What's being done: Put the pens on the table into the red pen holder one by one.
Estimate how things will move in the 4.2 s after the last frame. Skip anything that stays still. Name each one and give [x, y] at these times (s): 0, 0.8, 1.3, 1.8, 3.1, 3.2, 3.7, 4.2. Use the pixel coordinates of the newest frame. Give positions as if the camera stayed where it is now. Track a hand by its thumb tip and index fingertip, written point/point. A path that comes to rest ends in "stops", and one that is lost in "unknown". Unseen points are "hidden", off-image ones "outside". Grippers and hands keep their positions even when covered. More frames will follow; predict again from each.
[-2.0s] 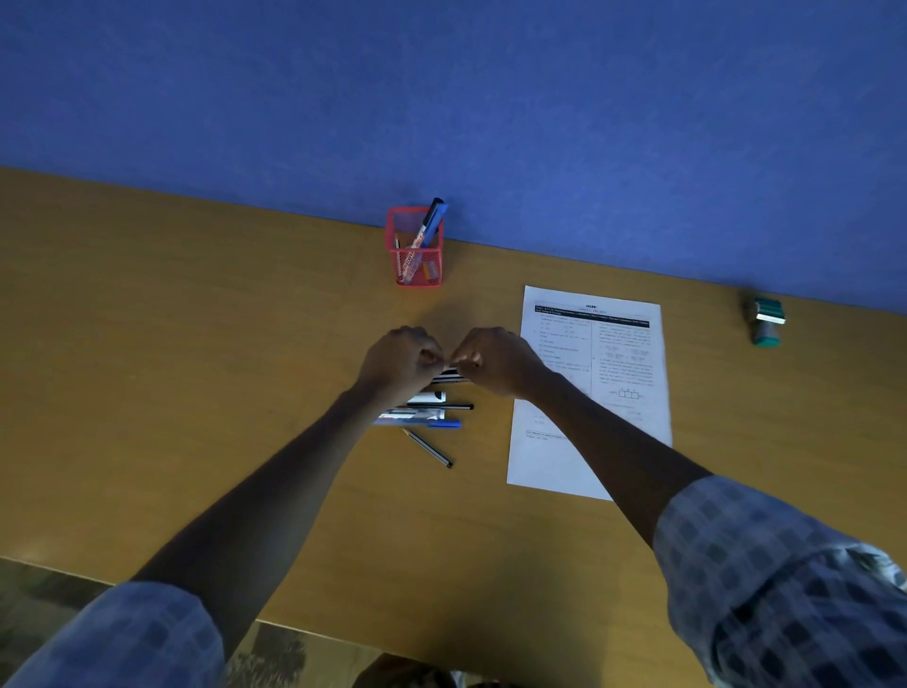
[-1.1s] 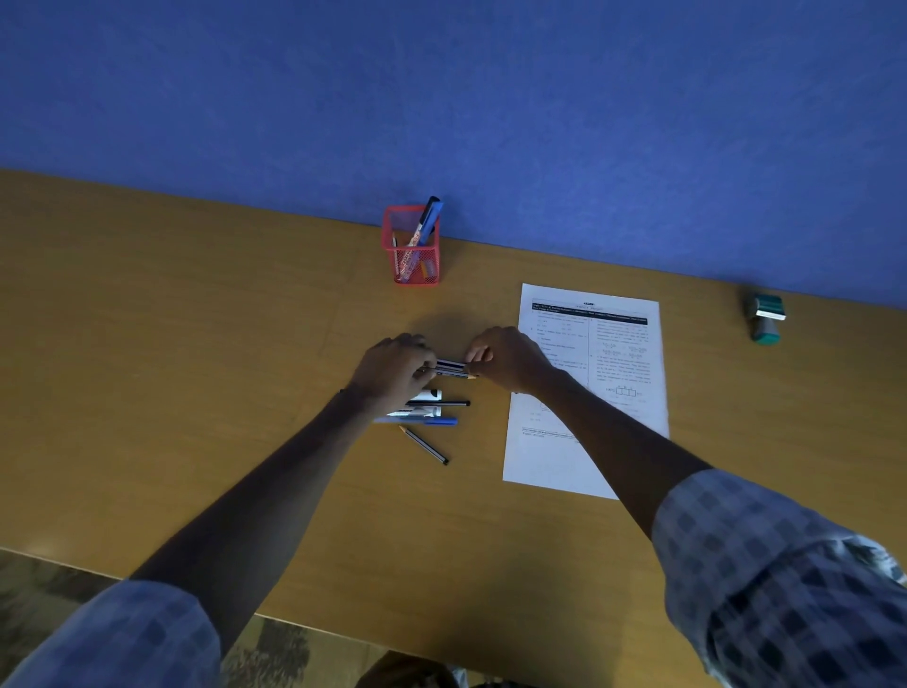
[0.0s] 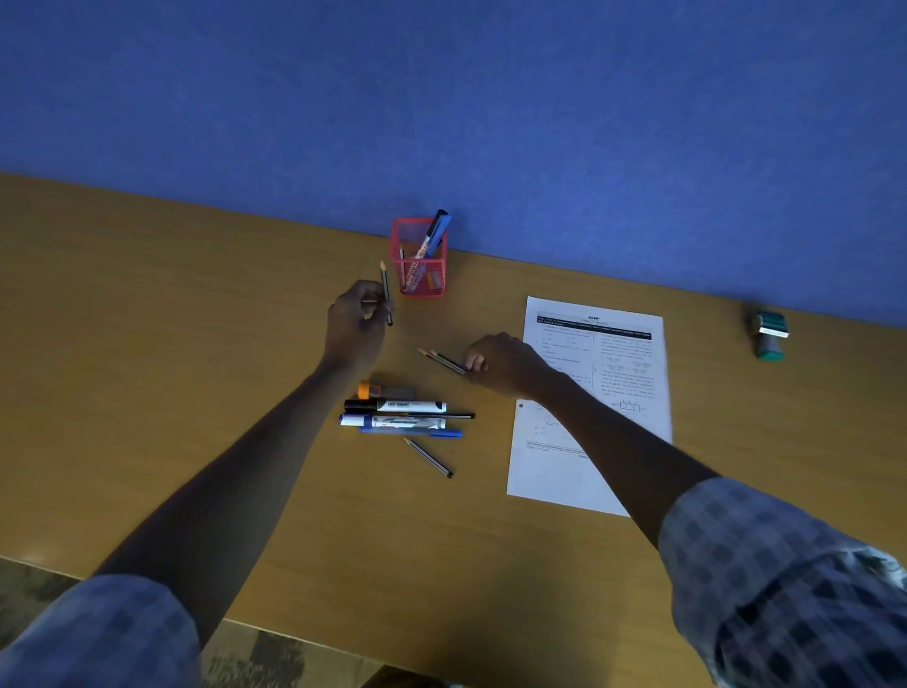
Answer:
striped pencil: [385, 294] [396, 206] [404, 220] hidden hidden hidden hidden hidden
pair of short striped pencils: [445, 362] [433, 214] [439, 241] hidden hidden hidden hidden hidden
clear tube with orange cap: [385, 392] [385, 392] [385, 392] [385, 392] [382, 394] [375, 387] [337, 267] [389, 224]
white marker with black cap: [395, 406] [395, 406] [395, 406] [395, 406] [385, 411] [385, 410] [416, 316] [455, 235]
left hand: [385, 302]/[387, 299] [395, 214]/[398, 213] [408, 231]/[402, 231] [411, 243]/[397, 238] [377, 395]/[380, 381] [375, 389]/[377, 377] [340, 271]/[333, 266] [385, 228]/[386, 207]
right hand: [469, 375]/[468, 371] [450, 245]/[448, 246] [459, 235]/[453, 242] [450, 236]/[451, 233] [406, 406]/[406, 395] [406, 405]/[406, 394] [432, 332]/[433, 330] [471, 239]/[473, 230]

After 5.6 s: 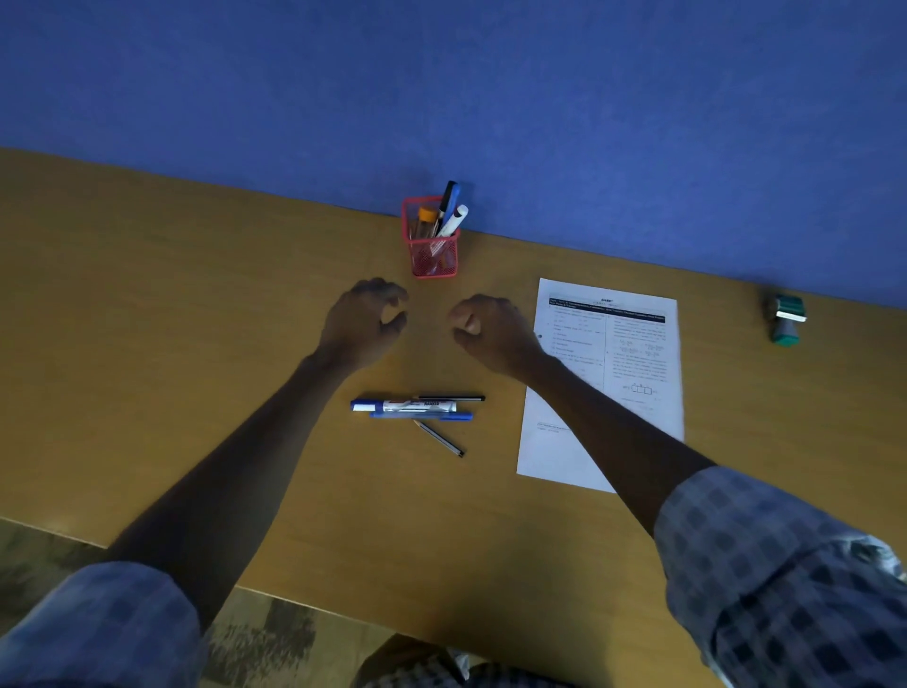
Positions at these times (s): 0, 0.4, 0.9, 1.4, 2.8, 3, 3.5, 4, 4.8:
white marker with blue cap: [404, 406] [404, 406] [407, 397] [387, 293] [409, 203] stops
thin black pen: [449, 399] [449, 399] [442, 390] [459, 276] [420, 219] stops
blue ballpoint pen: [422, 416] [422, 416] [422, 416] [422, 416] [422, 416] [422, 416] [422, 416] [418, 414] [462, 248]
short striped pencil: [439, 437] [439, 437] [439, 437] [439, 437] [439, 437] [439, 437] [439, 437] [442, 442] [392, 268]
left hand: [402, 317]/[405, 301] [400, 394]/[400, 380] [383, 400]/[387, 389] [388, 294]/[386, 291] [407, 242]/[396, 240] [407, 291]/[401, 290] [436, 424]/[437, 422] [436, 450]/[441, 442] [409, 272]/[411, 268]
right hand: [460, 331]/[452, 323] [455, 392]/[449, 396] [457, 387]/[452, 387] [470, 283]/[464, 277] [460, 272]/[454, 253] [452, 315]/[446, 298] [440, 413]/[443, 406] [448, 422]/[448, 420] [491, 246]/[490, 239]

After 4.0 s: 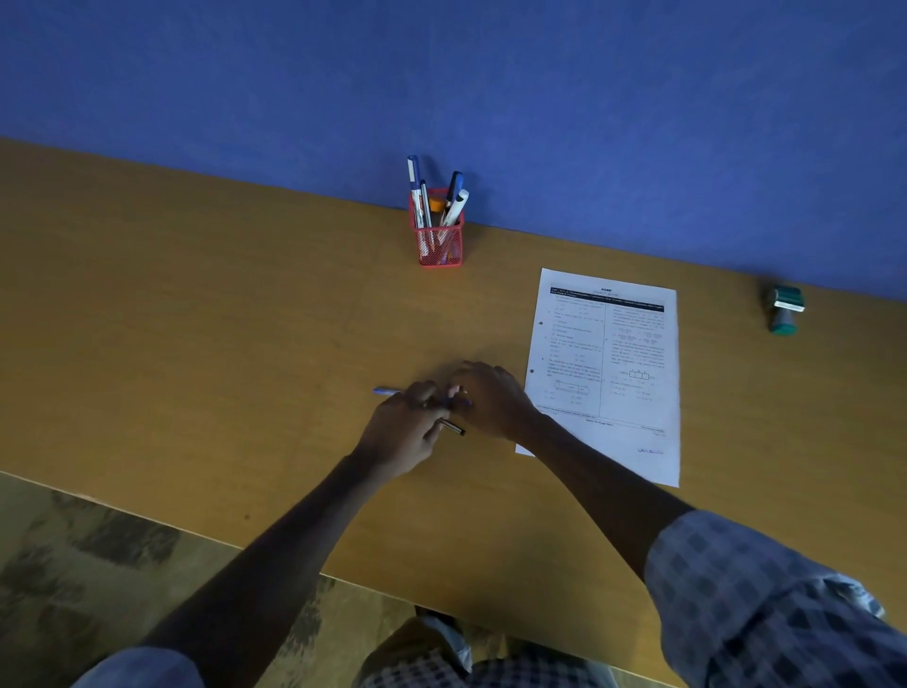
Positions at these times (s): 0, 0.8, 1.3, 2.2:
blue ballpoint pen: [422, 394] [465, 232] [464, 191] [465, 203]
short striped pencil: [445, 421] [398, 251] [398, 196] hidden
left hand: [438, 428]/[443, 421] [414, 254]/[416, 251] [408, 202]/[410, 202] [433, 212]/[408, 211]
right hand: [450, 401]/[451, 400] [493, 232]/[491, 225] [475, 181]/[477, 176] [451, 192]/[478, 176]

